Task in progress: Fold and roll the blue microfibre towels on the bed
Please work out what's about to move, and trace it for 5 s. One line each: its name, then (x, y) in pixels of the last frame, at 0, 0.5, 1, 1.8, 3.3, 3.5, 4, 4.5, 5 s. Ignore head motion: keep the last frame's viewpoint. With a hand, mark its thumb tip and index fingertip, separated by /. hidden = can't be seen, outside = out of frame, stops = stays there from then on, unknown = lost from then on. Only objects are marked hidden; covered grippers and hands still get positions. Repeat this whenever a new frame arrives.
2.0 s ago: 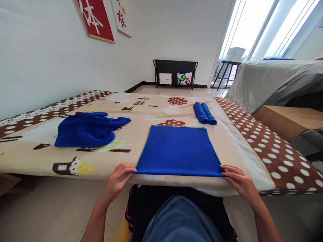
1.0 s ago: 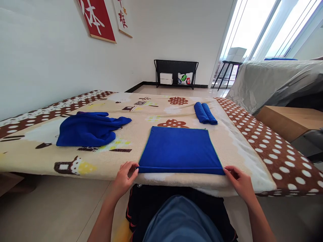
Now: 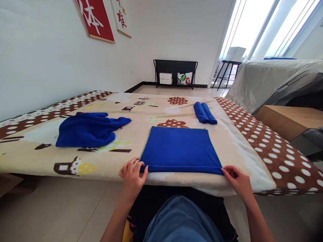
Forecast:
left hand: (145, 166)/(144, 166) (174, 171)/(175, 168) (174, 170)/(175, 167) (146, 174)/(151, 168) (142, 162)/(144, 158) (168, 162)/(173, 156) (155, 164)/(159, 157) (175, 166)/(178, 157) (175, 166)/(181, 156)
right hand: (222, 171)/(224, 170) (222, 171)/(223, 170) (202, 187)/(198, 182) (216, 182)/(213, 171) (218, 162)/(220, 160) (199, 164)/(194, 161) (207, 166)/(203, 159) (191, 165)/(188, 157) (193, 166)/(188, 159)

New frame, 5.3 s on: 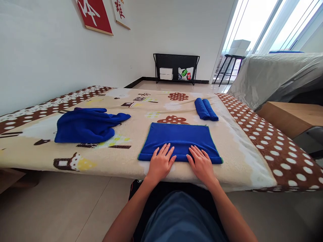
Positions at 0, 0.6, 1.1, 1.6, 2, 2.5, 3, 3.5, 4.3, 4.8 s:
left hand: (174, 157)/(175, 148) (140, 161)/(147, 154) (139, 161)/(145, 155) (140, 154)/(144, 150) (159, 155)/(164, 150) (175, 158)/(182, 154) (159, 152)/(162, 147) (173, 149)/(172, 143) (177, 147)/(178, 141) (150, 143)/(152, 138)
right hand: (188, 157)/(188, 149) (217, 164)/(214, 159) (219, 164)/(215, 158) (218, 157)/(217, 150) (195, 155)/(192, 152) (187, 155)/(182, 153) (201, 154)/(197, 148) (189, 151)/(189, 144) (185, 147)/(185, 141) (209, 146)/(209, 141)

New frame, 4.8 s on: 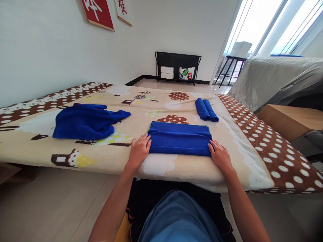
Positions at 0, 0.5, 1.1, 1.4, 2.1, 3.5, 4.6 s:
blue microfibre towel: (180, 139) (179, 139) (179, 138) (180, 139) (180, 146) stops
left hand: (150, 141)/(152, 137) (148, 156)/(156, 149) (143, 150)/(149, 145) (142, 149)/(147, 147) (149, 158)/(155, 155) (158, 148)/(157, 143) (150, 144)/(151, 140)
right hand: (209, 146)/(209, 141) (212, 158)/(205, 152) (214, 154)/(210, 149) (215, 153)/(211, 150) (212, 159)/(205, 155) (209, 150)/(207, 145) (211, 146)/(208, 143)

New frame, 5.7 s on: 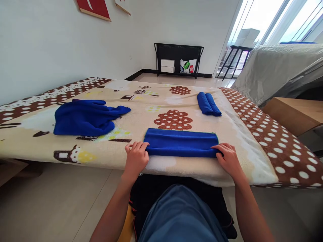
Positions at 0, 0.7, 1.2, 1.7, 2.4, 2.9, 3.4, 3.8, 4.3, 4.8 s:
left hand: (143, 151)/(150, 146) (157, 142)/(157, 137) (171, 153)/(176, 147) (170, 147)/(168, 140) (149, 148)/(154, 143) (146, 151)/(152, 148) (180, 149)/(179, 141) (151, 145)/(152, 138) (147, 149)/(155, 140) (144, 148)/(149, 143)
right hand: (218, 152)/(212, 149) (203, 143)/(202, 139) (192, 154)/(189, 147) (195, 146)/(194, 140) (214, 150)/(208, 142) (215, 151)/(209, 149) (188, 149)/(187, 141) (214, 148)/(215, 140) (215, 150)/(210, 142) (215, 148)/(210, 143)

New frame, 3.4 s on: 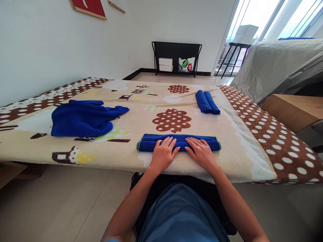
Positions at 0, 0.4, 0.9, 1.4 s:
left hand: (179, 148)/(177, 140) (150, 145)/(150, 138) (146, 149)/(154, 139) (143, 148)/(148, 143)
right hand: (187, 148)/(186, 140) (213, 146)/(214, 138) (214, 148)/(209, 141) (214, 146)/(209, 141)

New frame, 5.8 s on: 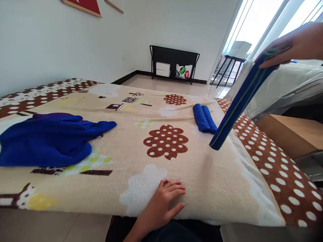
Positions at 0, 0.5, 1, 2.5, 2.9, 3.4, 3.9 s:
blue microfibre towel: hidden (218, 85) (206, 117) (209, 119) stops
blue microfibre towel: (50, 141) (50, 141) (50, 141) (169, 181) (175, 163) (184, 162) (179, 172)

